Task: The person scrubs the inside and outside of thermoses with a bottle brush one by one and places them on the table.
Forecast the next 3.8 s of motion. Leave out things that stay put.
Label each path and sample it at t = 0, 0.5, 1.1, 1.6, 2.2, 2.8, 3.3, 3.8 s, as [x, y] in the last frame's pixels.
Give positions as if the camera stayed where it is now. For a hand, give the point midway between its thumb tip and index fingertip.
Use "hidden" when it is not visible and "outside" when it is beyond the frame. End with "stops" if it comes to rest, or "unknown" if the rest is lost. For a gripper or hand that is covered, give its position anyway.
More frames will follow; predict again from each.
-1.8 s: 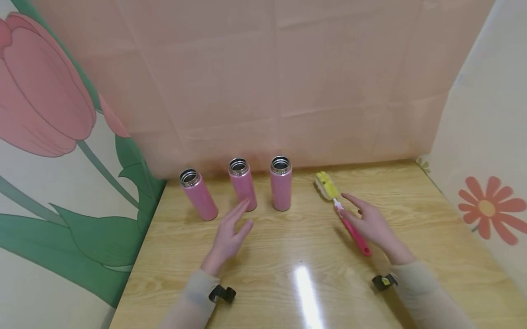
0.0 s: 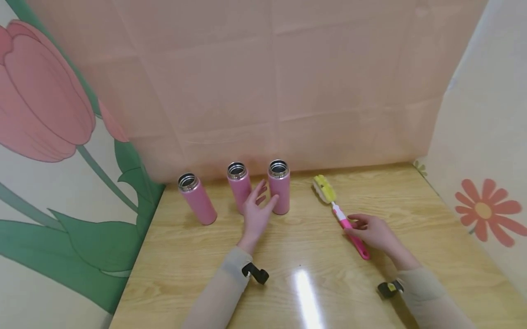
bottle brush with pink handle and yellow sponge: [340, 216] [340, 216] [339, 216] [338, 215] [335, 209] [336, 202] [339, 196] [350, 185]
right hand: [356, 226] [356, 228] [356, 230] [355, 228] [358, 220] [362, 212] [369, 205] [386, 186]

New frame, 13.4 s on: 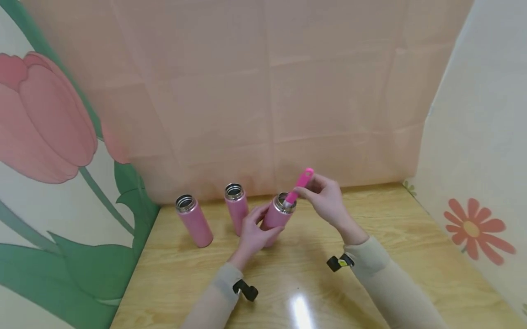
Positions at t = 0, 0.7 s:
left hand: [288, 215] [283, 224]
right hand: [306, 188] [325, 182]

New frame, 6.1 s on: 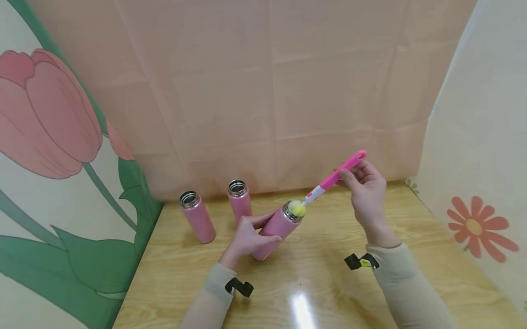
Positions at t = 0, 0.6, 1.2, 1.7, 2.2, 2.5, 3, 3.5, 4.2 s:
bottle brush with pink handle and yellow sponge: [317, 192] [323, 188] [332, 184] [335, 186] [323, 188] [321, 189] [317, 192] [315, 194] [308, 199]
right hand: [351, 166] [360, 161] [369, 156] [373, 159] [362, 166] [358, 167] [350, 171] [345, 173] [338, 180]

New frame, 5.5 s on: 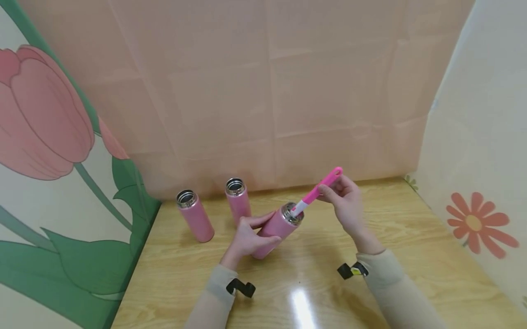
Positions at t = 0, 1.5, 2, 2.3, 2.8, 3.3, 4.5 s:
bottle brush with pink handle and yellow sponge: [300, 207] [328, 188] [334, 185] [353, 174] [341, 186] [335, 186] [329, 181]
right hand: [330, 185] [367, 163] [374, 161] [402, 154] [380, 155] [371, 156] [366, 155]

